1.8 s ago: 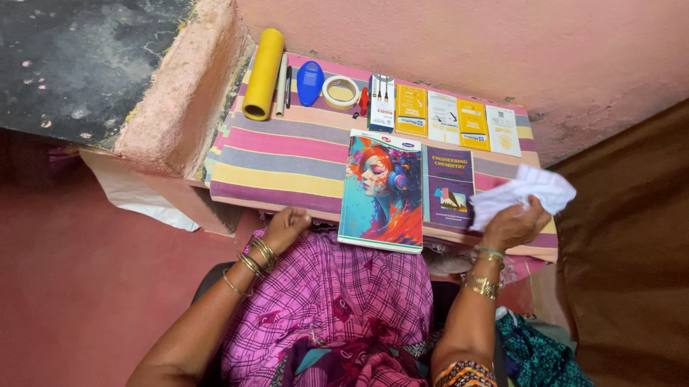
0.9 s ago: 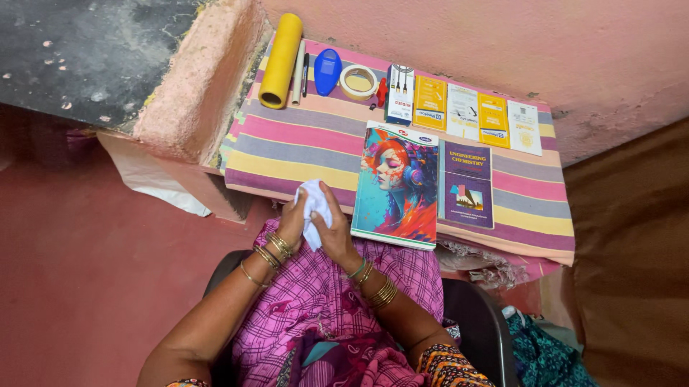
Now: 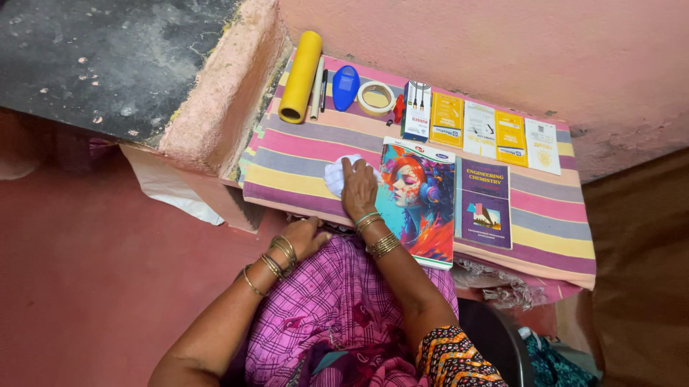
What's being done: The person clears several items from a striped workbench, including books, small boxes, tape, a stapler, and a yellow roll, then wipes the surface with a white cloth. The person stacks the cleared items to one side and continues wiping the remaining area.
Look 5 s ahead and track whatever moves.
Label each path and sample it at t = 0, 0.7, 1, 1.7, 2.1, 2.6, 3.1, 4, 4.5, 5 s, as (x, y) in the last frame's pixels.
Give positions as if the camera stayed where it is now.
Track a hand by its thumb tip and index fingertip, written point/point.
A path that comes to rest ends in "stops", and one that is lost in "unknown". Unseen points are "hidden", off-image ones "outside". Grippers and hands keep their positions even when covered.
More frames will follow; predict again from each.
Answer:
white cloth: (342, 175) (347, 150) (360, 127) (270, 146) (276, 131) (340, 126) (307, 215) (340, 193) (341, 197) (343, 189)
left hand: (329, 236)/(318, 225) (330, 247)/(316, 236) (331, 247)/(317, 235) (332, 261)/(322, 248) (332, 265)/(327, 245) (332, 261)/(322, 245) (330, 262)/(325, 244) (327, 209)/(333, 195) (329, 213)/(335, 204) (300, 188)/(303, 179)
right hand: (351, 185)/(346, 162) (335, 160)/(331, 154) (350, 146)/(350, 119) (274, 166)/(263, 151) (273, 152)/(254, 136) (350, 137)/(338, 122) (343, 219)/(315, 208) (360, 188)/(361, 181) (373, 169)/(374, 168) (382, 166)/(382, 160)

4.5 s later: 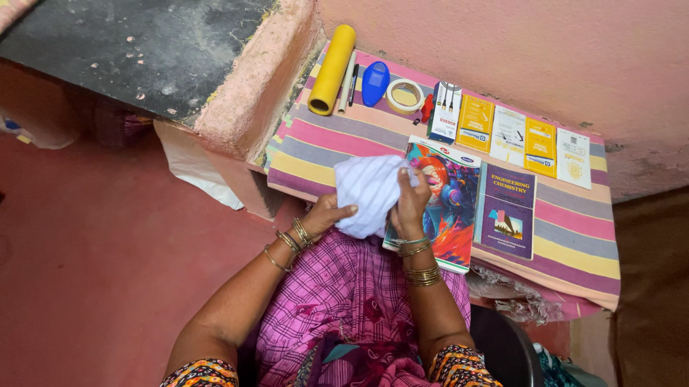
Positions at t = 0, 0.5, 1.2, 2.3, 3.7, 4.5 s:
white cloth: (369, 193) (371, 186) (352, 195) (390, 168) (364, 205) (365, 202)
left hand: (356, 208)/(362, 201) (329, 182)/(332, 173) (334, 184)/(341, 189) (325, 177)/(320, 164) (372, 223)/(358, 203) (366, 222)/(349, 179)
right hand: (404, 169)/(405, 168) (413, 167)/(414, 161) (374, 187)/(373, 192) (395, 182)/(405, 171) (380, 189)/(378, 184) (385, 188)/(383, 180)

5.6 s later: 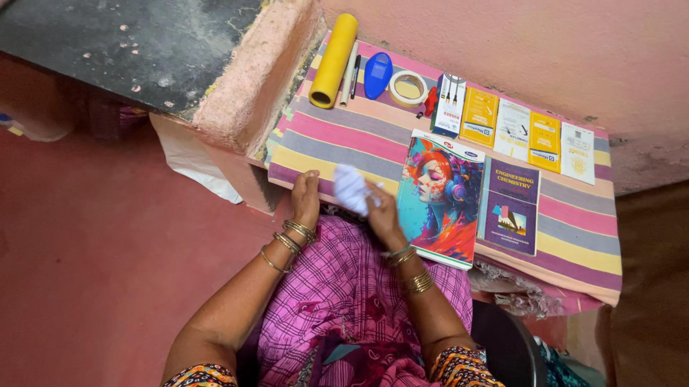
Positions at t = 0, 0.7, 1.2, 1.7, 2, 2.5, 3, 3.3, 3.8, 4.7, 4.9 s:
white cloth: (351, 189) (327, 162) (325, 182) (340, 159) (388, 128) (266, 167) (378, 151) (309, 202) (321, 202) (289, 145) (276, 182)
left hand: (312, 174)/(318, 173) (295, 175)/(301, 171) (316, 176)/(318, 168) (320, 185)/(321, 178) (351, 248)/(342, 236) (343, 258)/(343, 238) (341, 266)/(338, 241) (340, 268)/(339, 238) (340, 270)/(339, 244) (342, 270)/(348, 237) (341, 271)/(344, 240)
right hand: (365, 193)/(363, 178) (343, 182)/(337, 173) (325, 204)/(340, 169) (350, 174)/(342, 155) (390, 148)/(393, 127) (289, 178)/(264, 171) (387, 169)/(376, 151) (340, 214)/(311, 203) (353, 209)/(329, 198) (301, 162)/(283, 151) (303, 195)/(280, 191)

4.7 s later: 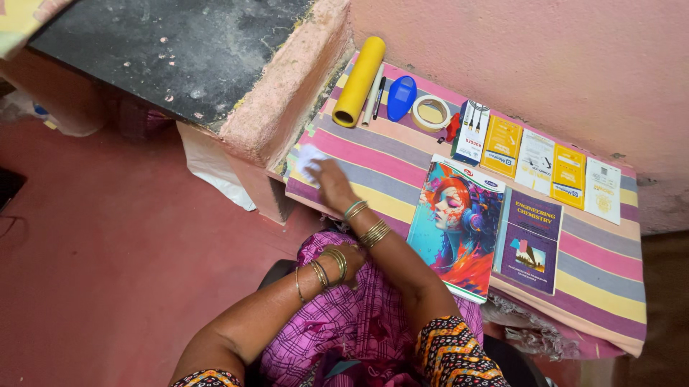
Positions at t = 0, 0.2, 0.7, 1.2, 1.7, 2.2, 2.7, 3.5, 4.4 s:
white cloth: (311, 162) (296, 198) (364, 210) (469, 209) (498, 262) (614, 288) (635, 297) (639, 295) (611, 299)
notebook with colorful portrait cover: (455, 226) (455, 226) (455, 226) (455, 226) (455, 226) (455, 226) (452, 233) (394, 217) (371, 202)
left hand: (354, 291)/(362, 258) (353, 292)/(357, 261) (356, 296)/(358, 267) (356, 294)/(364, 264) (360, 294)/(369, 264) (366, 294)/(366, 266) (410, 261)/(405, 267) (357, 244)/(362, 245) (332, 228)/(335, 234)
right hand: (321, 180)/(305, 168) (321, 213)/(299, 208) (380, 226)/(367, 214) (485, 224)/(474, 215) (517, 284)/(516, 274) (587, 296)/(605, 288) (623, 299)/(646, 296) (619, 295)/(644, 290) (537, 268)/(567, 264)

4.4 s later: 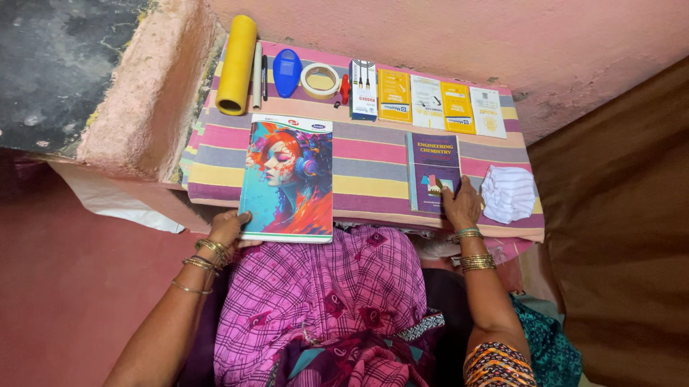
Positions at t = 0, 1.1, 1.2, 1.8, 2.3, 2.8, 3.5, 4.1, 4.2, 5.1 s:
purple Engineering Chemistry book: (435, 173) (387, 173) (386, 173) (375, 168) (296, 176) (276, 169) (275, 176) (278, 193) (278, 194) (272, 195)
right hand: (445, 188)/(467, 176) (364, 226)/(371, 185) (364, 218)/(370, 181) (385, 209)/(370, 179) (302, 217)/(279, 194) (277, 214)/(260, 188) (274, 220)/(256, 195) (277, 245)/(260, 217) (281, 247)/(260, 217) (309, 214)/(307, 185)

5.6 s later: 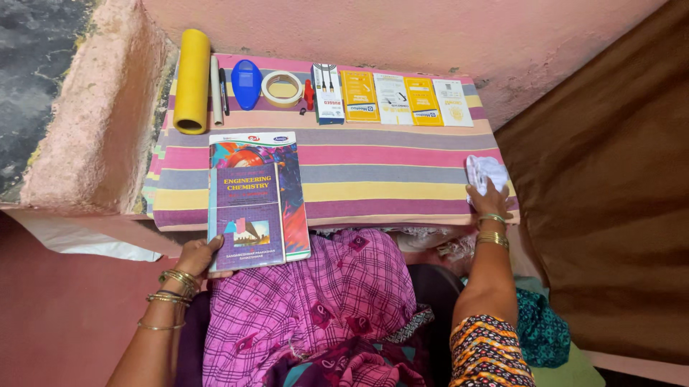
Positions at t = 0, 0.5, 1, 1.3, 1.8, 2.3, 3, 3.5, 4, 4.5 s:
white cloth: (487, 175) (369, 144) (404, 137) (537, 200) (493, 157) (472, 179) stops
notebook with colorful portrait cover: (257, 198) (258, 198) (258, 197) (260, 196) (254, 195) (244, 195) stops
left hand: (222, 237)/(228, 249) (222, 237)/(227, 249) (222, 236)/(228, 248) (224, 236)/(230, 248) (217, 233)/(223, 246) (208, 235)/(217, 246) (214, 238)/(219, 247) stops
right hand: (468, 188)/(490, 175) (376, 164)/(360, 151) (402, 149)/(400, 144) (523, 204)/(534, 200) (480, 183)/(492, 158) (396, 174)/(399, 155) (233, 199)/(237, 171) (257, 166)/(261, 146) (307, 121)/(327, 104) (313, 131)/(332, 113)

